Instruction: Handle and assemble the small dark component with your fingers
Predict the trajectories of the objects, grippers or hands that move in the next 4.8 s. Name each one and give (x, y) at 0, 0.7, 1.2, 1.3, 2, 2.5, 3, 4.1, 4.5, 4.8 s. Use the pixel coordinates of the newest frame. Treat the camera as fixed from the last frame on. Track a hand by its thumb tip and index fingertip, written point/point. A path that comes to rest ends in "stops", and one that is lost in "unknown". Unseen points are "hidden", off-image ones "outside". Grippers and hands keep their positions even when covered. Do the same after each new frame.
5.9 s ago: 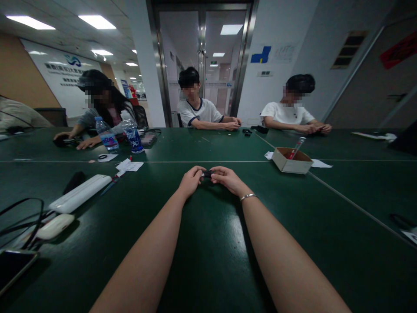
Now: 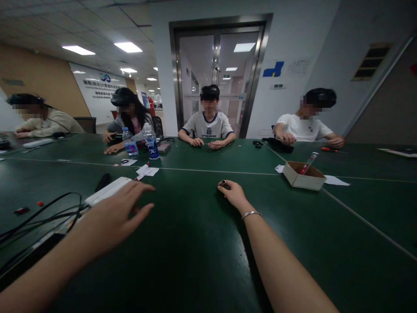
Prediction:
left hand: (164, 201)/(167, 188) (212, 187)/(213, 185) (210, 184)/(212, 183) (210, 183)/(212, 183) (211, 182)/(212, 186) (211, 181)/(212, 186) (212, 179)/(212, 188) (211, 177)/(211, 189) (212, 181)/(212, 186) (212, 182)/(213, 184)

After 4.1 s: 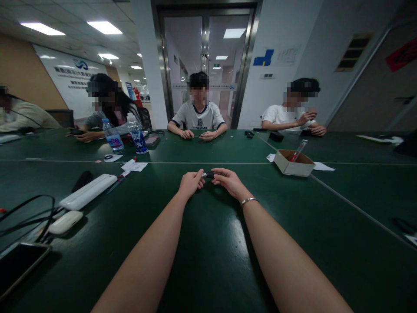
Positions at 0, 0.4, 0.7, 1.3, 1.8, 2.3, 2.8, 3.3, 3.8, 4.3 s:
left hand: (203, 169)/(204, 182) (204, 173)/(205, 179) (205, 175)/(206, 176) (207, 175)/(206, 173) (207, 175)/(205, 171) (207, 173)/(204, 170) (206, 172)/(203, 174) stops

